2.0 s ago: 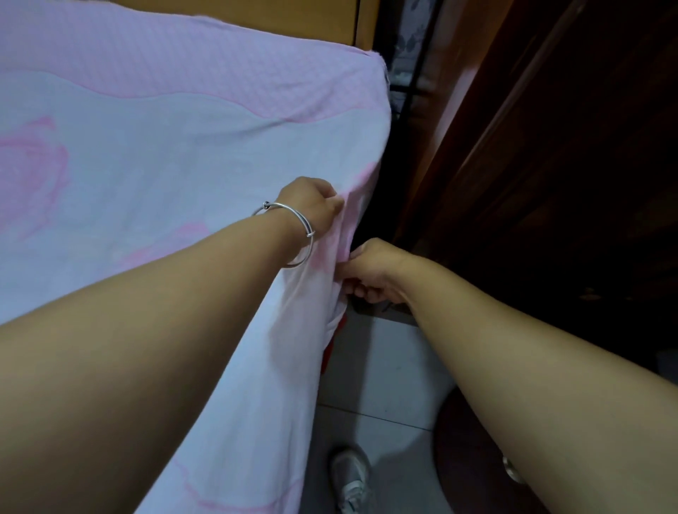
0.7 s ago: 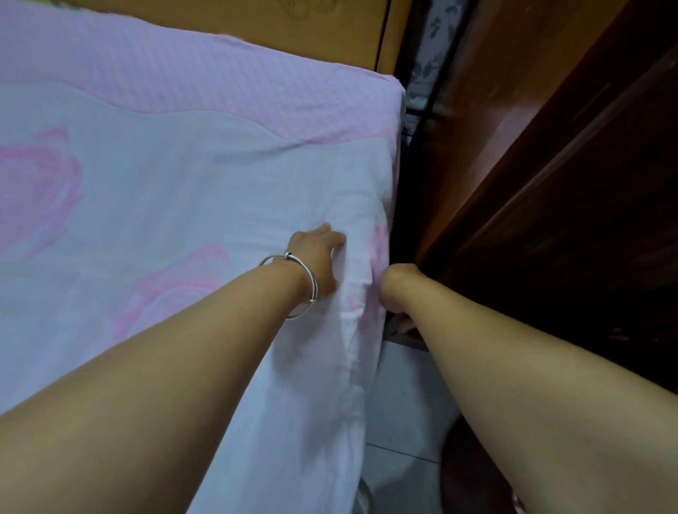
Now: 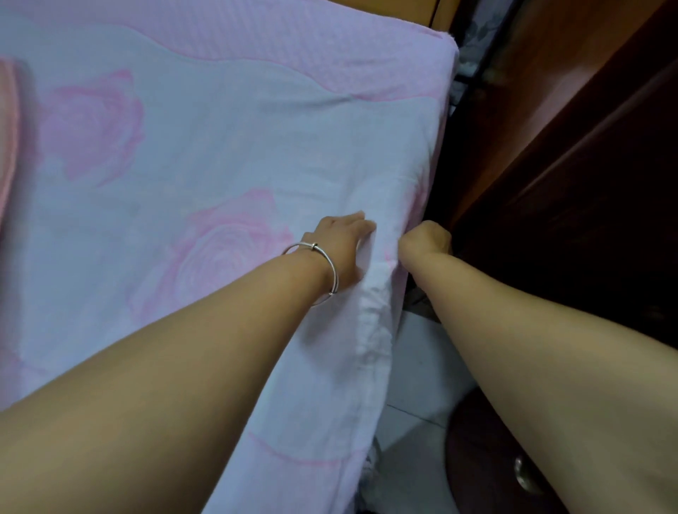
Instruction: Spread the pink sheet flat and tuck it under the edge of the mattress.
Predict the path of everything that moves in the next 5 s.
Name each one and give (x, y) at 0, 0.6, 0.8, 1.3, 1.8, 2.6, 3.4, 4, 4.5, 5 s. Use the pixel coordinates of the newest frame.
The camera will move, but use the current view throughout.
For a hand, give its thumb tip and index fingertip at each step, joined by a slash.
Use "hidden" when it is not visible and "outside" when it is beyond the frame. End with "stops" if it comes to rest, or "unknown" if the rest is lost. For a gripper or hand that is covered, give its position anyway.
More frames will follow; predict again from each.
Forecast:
pink rose-patterned sheet: (244, 201) outside outside outside outside outside outside outside outside outside
left hand: (362, 264)/(376, 213) outside outside outside outside outside outside outside outside outside
right hand: (412, 233)/(419, 233) outside outside outside outside outside outside outside outside outside

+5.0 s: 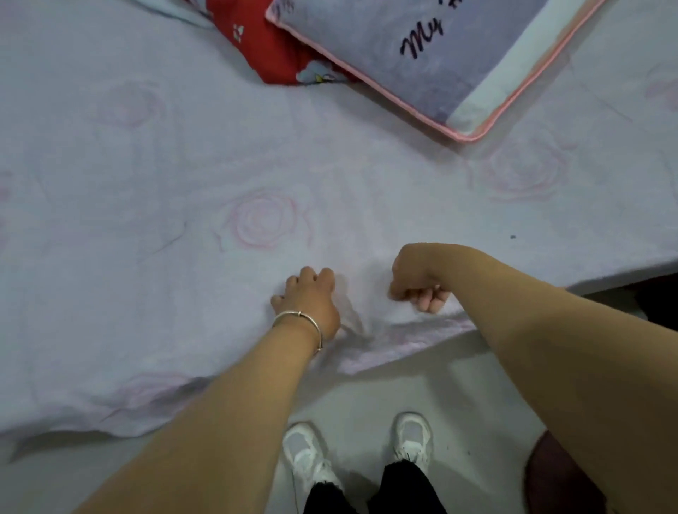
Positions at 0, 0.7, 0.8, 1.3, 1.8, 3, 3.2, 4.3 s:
pink rose-patterned sheet: (286, 180) (151, 218) (151, 218) (176, 236) (159, 269) (141, 289) (154, 278) outside
left hand: (322, 299)/(328, 279) (195, 365)/(199, 367) (206, 376)/(202, 378) (229, 371)/(237, 370) (206, 368)/(197, 357) (226, 449)/(225, 457) (223, 424)/(228, 427) (306, 142)/(309, 148)
right hand: (404, 294)/(406, 291) (264, 316)/(255, 314) (263, 308)/(251, 307) (236, 289)/(234, 296) (232, 286)/(230, 300) (190, 317)/(182, 328) (192, 313)/(185, 323) (340, 117)/(339, 112)

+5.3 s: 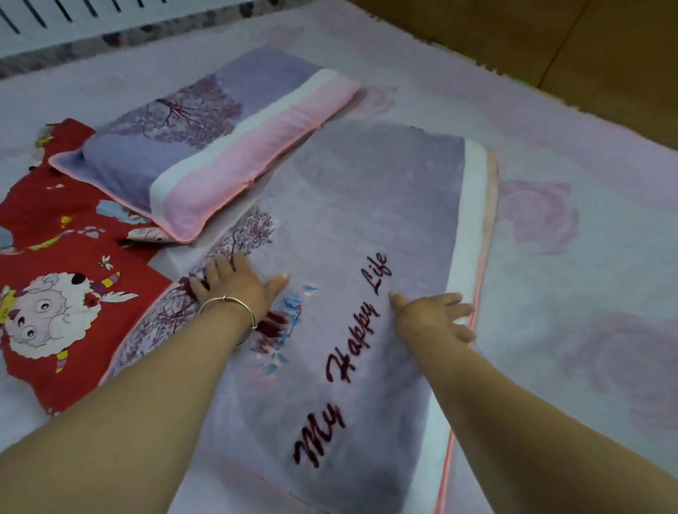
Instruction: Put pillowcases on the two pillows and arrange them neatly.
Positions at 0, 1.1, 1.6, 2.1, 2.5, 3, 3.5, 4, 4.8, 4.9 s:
gray-purple "My Happy Life" pillow: (334, 297) (396, 265) (492, 225) (540, 194) (524, 213) (525, 214) (541, 183) (456, 152) stops
purple tree pillow with pink stripe: (207, 132) (207, 132) (207, 132) (207, 132) (207, 132) (207, 132) (207, 132) (204, 108) (201, 116) (210, 113)
left hand: (282, 271)/(234, 251) (317, 207)/(306, 234) (445, 164)/(434, 189) (538, 152)/(527, 176) (542, 160)/(531, 181) (550, 189)/(550, 192) (454, 206)/(443, 203) (249, 198)/(238, 177) (198, 185)/(207, 183) (199, 184)/(208, 181)
right hand: (396, 290)/(464, 296) (514, 186)/(509, 206) (622, 95)/(618, 111) (650, 75)/(639, 76) (583, 125)/(587, 117) (550, 135)/(554, 124) (509, 177)/(508, 158) (290, 191)/(298, 178) (220, 171)/(235, 177) (215, 170)/(229, 176)

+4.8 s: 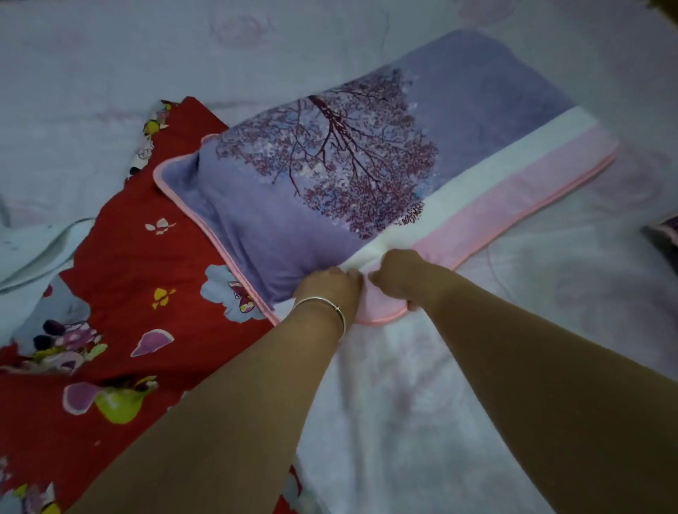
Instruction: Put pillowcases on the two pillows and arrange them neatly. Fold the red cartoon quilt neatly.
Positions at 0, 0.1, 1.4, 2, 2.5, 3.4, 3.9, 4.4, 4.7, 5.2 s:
purple tree pillow with pink stripe: (376, 170) (384, 173) (410, 223) (427, 242) (477, 207) outside outside outside outside outside
red cartoon quilt: (138, 318) (138, 318) (138, 318) (138, 318) (138, 318) (138, 318) (138, 318) (138, 318) (138, 318) (248, 314)
left hand: (341, 284)/(348, 270) (342, 282)/(351, 267) (603, 308)/(577, 298) (429, 241)/(344, 249) (493, 161)/(451, 175) outside/(673, 192) outside/(657, 206) (657, 229)/(618, 209) (547, 284)/(512, 245) (212, 506)/(198, 410)
right hand: (379, 269)/(389, 270) (370, 262)/(381, 263) (567, 216)/(561, 224) (547, 235)/(584, 246) outside/(663, 130) outside outside outside/(674, 175) (544, 277)/(528, 240) (255, 475)/(261, 407)

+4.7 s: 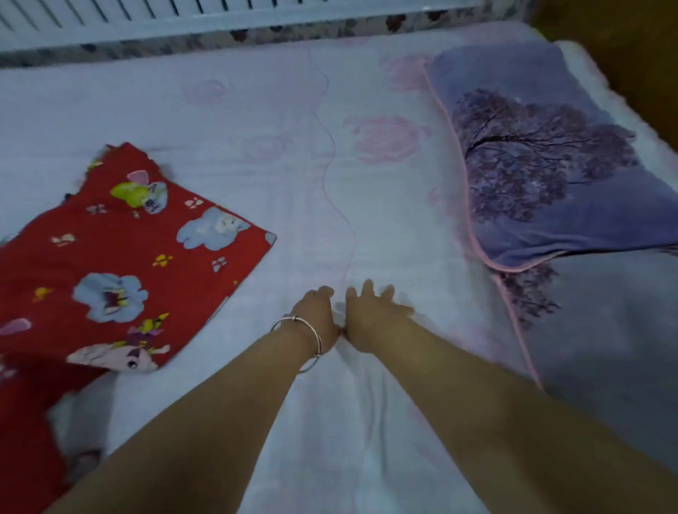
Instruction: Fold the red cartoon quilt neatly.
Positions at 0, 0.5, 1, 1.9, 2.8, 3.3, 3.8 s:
red cartoon quilt: (106, 286) (128, 343) (131, 341) (62, 407) (17, 433) outside outside
left hand: (340, 324)/(328, 286) outside outside/(33, 384) outside outside outside outside
right hand: (346, 318)/(353, 283) (41, 466)/(82, 408) (58, 456)/(78, 412) outside outside outside outside

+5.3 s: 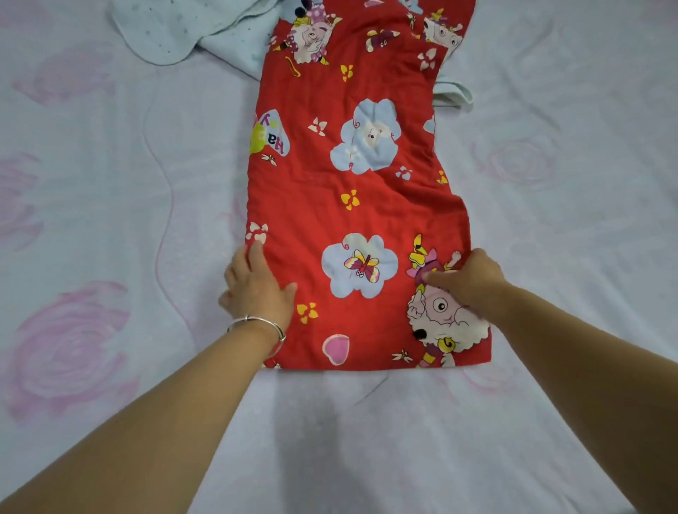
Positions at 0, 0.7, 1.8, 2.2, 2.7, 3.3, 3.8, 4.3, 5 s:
red cartoon quilt: (355, 191) (337, 214) (352, 92) (342, 200) (350, 178) (352, 145) (346, 144) (324, 130) (327, 108)
left hand: (297, 273)/(260, 240) (268, 346)/(275, 335) (302, 202)/(306, 203) (332, 261)/(322, 268) (338, 84)/(339, 57) (345, 65)/(322, 20) (275, 40)/(238, 31) (320, 36)/(306, 43) outside
right hand: (417, 272)/(452, 270) (396, 339)/(399, 352) (373, 191)/(374, 187) (365, 252)/(365, 264) (437, 81)/(448, 102) (434, 72)/(435, 75) (384, 57)/(390, 61) (304, 46)/(298, 54) (343, 1)/outside

